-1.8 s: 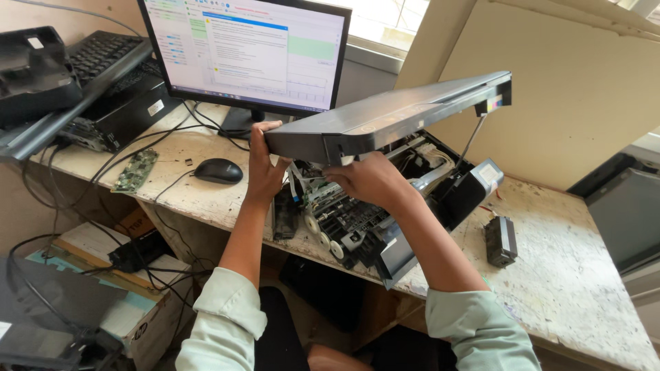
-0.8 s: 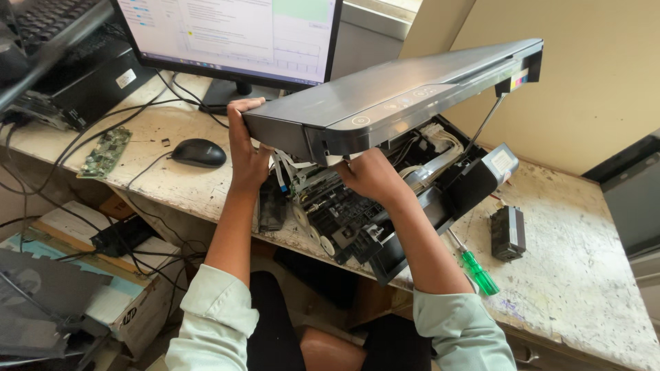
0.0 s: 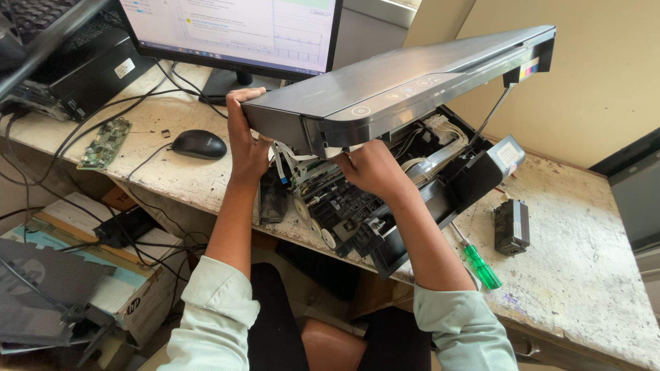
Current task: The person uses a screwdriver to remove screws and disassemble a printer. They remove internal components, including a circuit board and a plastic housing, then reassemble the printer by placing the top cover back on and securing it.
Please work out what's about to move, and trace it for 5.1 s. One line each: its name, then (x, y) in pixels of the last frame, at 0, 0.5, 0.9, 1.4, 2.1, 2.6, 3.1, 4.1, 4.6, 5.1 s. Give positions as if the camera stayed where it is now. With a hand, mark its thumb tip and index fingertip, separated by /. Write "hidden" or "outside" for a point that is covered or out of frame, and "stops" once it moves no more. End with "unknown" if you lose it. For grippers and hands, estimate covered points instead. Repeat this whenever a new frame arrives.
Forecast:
right hand: (337, 159)/(332, 147) (337, 157)/(333, 147) (336, 159)/(330, 145) (337, 157)/(334, 148) (335, 157)/(327, 146) (331, 166)/(328, 151) stops

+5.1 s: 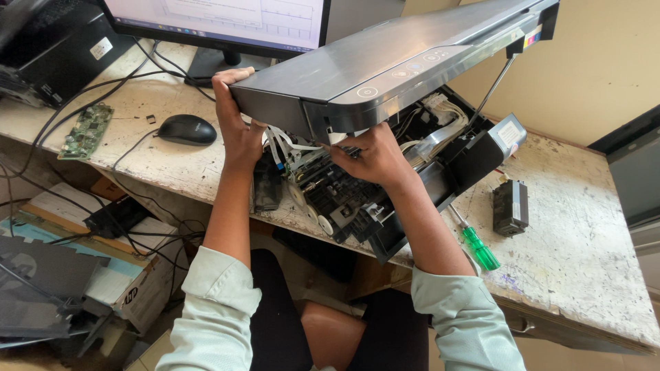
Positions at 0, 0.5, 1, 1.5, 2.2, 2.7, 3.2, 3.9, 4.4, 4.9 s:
grey printer scanner lid: (392, 66) (392, 67) (391, 62) (391, 64) (389, 66) (393, 63) (336, 102) stops
left hand: (265, 119)/(246, 75) (265, 119)/(246, 76) (265, 116)/(244, 71) (264, 115)/(247, 75) (265, 116)/(245, 75) (275, 115)/(252, 74) (252, 121)/(220, 68) (146, 206)/(147, 205) (210, 349)/(205, 345) (197, 301)/(199, 295)
right hand: (333, 151)/(325, 140) (334, 151)/(328, 142) (335, 152)/(326, 144) (332, 152)/(329, 145) (327, 146)/(330, 137) (342, 127)/(336, 115) (371, 185)/(380, 156) (296, 303)/(295, 297) (305, 291)/(306, 284) (282, 286)/(281, 280)

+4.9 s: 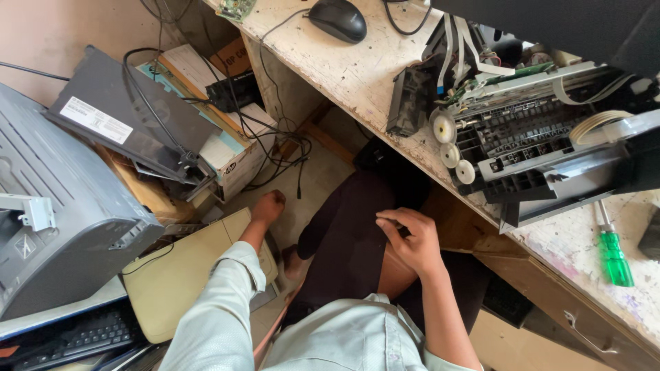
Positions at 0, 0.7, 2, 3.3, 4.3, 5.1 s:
black power cord: (290, 155) (285, 153) (299, 178) (285, 177) (423, 234) (564, 363)
left hand: (285, 199)/(287, 195) (283, 156)/(277, 150) (292, 165)/(297, 160) (252, 137)/(244, 127) (247, 110)/(263, 123) (416, 80)/(412, 63)
right hand: (379, 220)/(381, 214) (365, 214)/(365, 207) (345, 195)/(361, 158) (263, 186)/(256, 175) (422, 224)/(416, 210) (403, 163)/(376, 170)

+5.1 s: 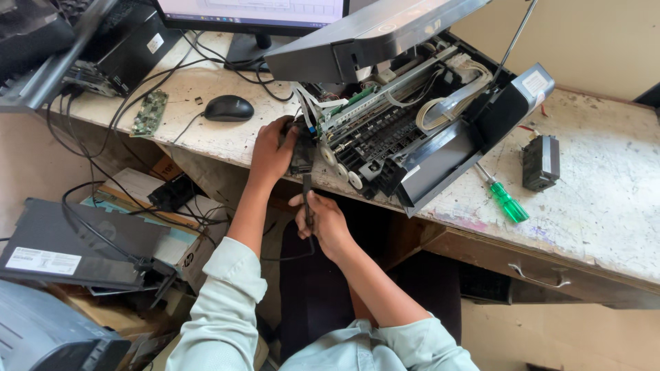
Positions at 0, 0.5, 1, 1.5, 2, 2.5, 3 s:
right hand: (312, 191)/(294, 205) (315, 180)/(303, 197) (313, 178)/(301, 194) (312, 178)/(305, 193) (307, 176)/(289, 190) (309, 175)/(303, 195) (304, 176)/(296, 196)

